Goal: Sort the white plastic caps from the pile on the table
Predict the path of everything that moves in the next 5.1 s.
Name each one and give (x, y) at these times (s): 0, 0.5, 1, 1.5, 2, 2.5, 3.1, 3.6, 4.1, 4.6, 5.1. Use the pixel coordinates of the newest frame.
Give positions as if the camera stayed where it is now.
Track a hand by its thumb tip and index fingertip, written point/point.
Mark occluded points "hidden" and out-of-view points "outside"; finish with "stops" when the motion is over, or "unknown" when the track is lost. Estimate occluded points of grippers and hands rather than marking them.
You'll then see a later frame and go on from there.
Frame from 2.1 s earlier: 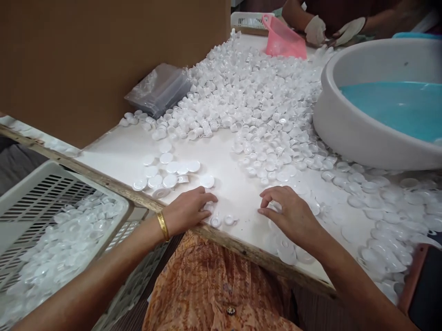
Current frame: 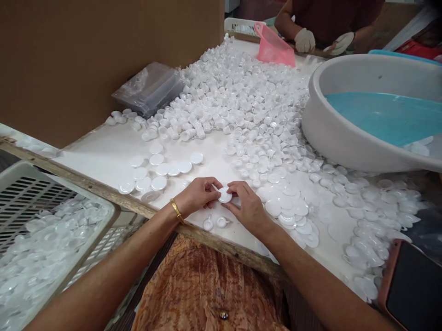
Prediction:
white plastic disc cap: hidden hidden hidden hidden hidden hidden hidden (223, 218) (225, 199) stops
small white plastic cap: (222, 222) (222, 222) (222, 222) (222, 222) (222, 222) (222, 222) (222, 222) (222, 213) (223, 204) hidden hidden
left hand: (223, 194)/(224, 192) (223, 194)/(223, 189) (221, 193)/(222, 189) (237, 164)/(243, 145) (241, 167)/(248, 150) (214, 160)/(213, 143) (199, 182)/(205, 175) (220, 214)/(220, 215) (222, 196)/(222, 197) (218, 195)/(216, 194) (240, 170)/(249, 152)
right hand: (225, 201)/(226, 194) (227, 198)/(225, 182) (228, 197)/(224, 187) (234, 202)/(243, 171) (235, 200)/(247, 167) (253, 207)/(244, 201) (257, 211)/(250, 208) (223, 223)/(221, 213) (225, 201)/(224, 192) (224, 203)/(221, 189) (230, 206)/(242, 174)

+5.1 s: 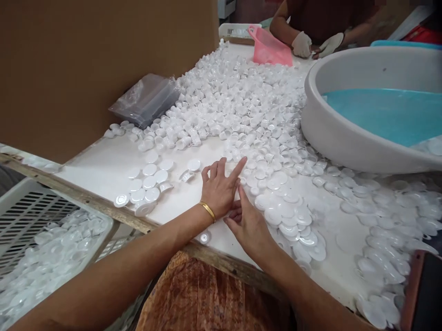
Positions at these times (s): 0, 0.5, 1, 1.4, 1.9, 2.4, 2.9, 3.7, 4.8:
white plastic disc cap: (221, 209) (223, 210) (225, 211) hidden hidden hidden hidden (172, 200) (172, 200)
white plastic disc cap: hidden hidden hidden hidden hidden (263, 203) (207, 238) (222, 199) hidden
left hand: (237, 178)/(246, 159) (251, 178)/(258, 160) (227, 169)/(226, 151) (233, 174)/(234, 156) (240, 183)/(243, 163) (211, 169)/(209, 156) (198, 164)/(198, 164) (222, 199)/(222, 195) (240, 175)/(244, 155)
right hand: (228, 217)/(239, 183) (237, 208)/(251, 177) (224, 219)/(237, 180) (222, 216)/(221, 215) (225, 214)/(223, 213) (265, 207)/(267, 197) (213, 246)/(207, 227) (225, 208)/(222, 184) (229, 208)/(234, 199)

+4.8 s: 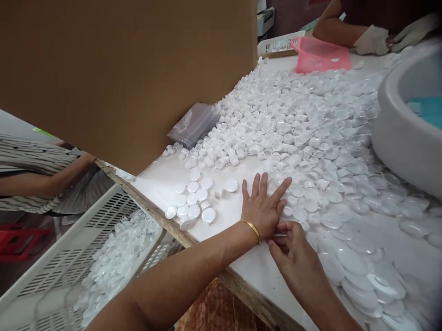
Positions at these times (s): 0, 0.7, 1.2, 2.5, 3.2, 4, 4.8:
white plastic disc cap: hidden hidden hidden hidden hidden (262, 226) (261, 246)
left hand: (284, 200)/(289, 178) (263, 191)/(264, 173) (268, 211)/(273, 201) (277, 200)/(276, 208) (276, 214)/(279, 196) (261, 225)/(258, 228) (262, 246)/(255, 247)
right hand: (271, 239)/(277, 229) (271, 239)/(270, 223) (311, 235)/(312, 223) (304, 241)/(308, 225) (332, 238)/(325, 232) (277, 234)/(278, 226) (263, 257)/(263, 241)

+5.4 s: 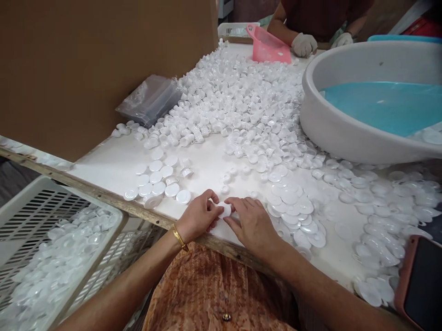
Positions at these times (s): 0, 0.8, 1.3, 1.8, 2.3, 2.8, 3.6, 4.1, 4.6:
white plastic disc cap: (224, 210) hidden hidden hidden (187, 193) stops
white plastic disc cap: hidden hidden hidden hidden (254, 215) (228, 202) (224, 197) (223, 197) hidden
left hand: (223, 209)/(219, 205) (257, 191)/(263, 170) (224, 169)/(224, 150) (208, 204)/(215, 200) (229, 202)/(237, 197) (222, 200)/(227, 197) (223, 195)/(221, 200) (220, 196)/(219, 197) (229, 176)/(234, 160)
right hand: (228, 217)/(225, 203) (237, 226)/(237, 228) (236, 224)/(235, 223) (253, 210)/(250, 214) (281, 198)/(277, 198) (231, 199)/(230, 200) (224, 198)/(226, 198) (224, 198)/(225, 191) (219, 210)/(215, 201)

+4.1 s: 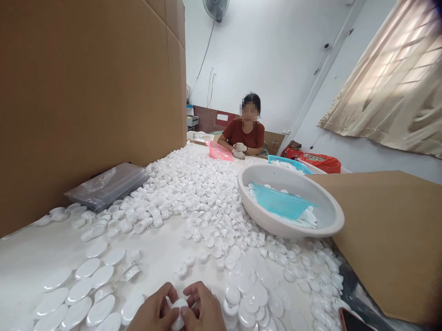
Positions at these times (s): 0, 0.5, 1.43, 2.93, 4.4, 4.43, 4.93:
white plastic disc cap: (180, 309) hidden hidden hidden outside stops
left hand: (177, 308)/(175, 309) (190, 273)/(196, 250) (205, 277)/(207, 252) (170, 280)/(178, 262) (198, 326)/(203, 305) outside/(205, 314) outside
right hand: (181, 309)/(184, 296) outside/(168, 320) unknown

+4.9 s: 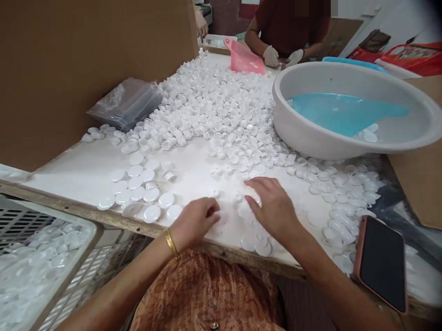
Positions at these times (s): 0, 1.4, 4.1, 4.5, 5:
white plastic disc cap: (221, 217) (212, 197) hidden hidden hidden
left hand: (215, 215)/(216, 216) (213, 196)/(209, 195) (220, 177)/(217, 158) (194, 157)/(195, 147) (227, 176)/(230, 160)
right hand: (246, 196)/(242, 184) (215, 198)/(217, 198) (186, 222)/(165, 213) (212, 217)/(202, 205) (261, 173)/(252, 168)

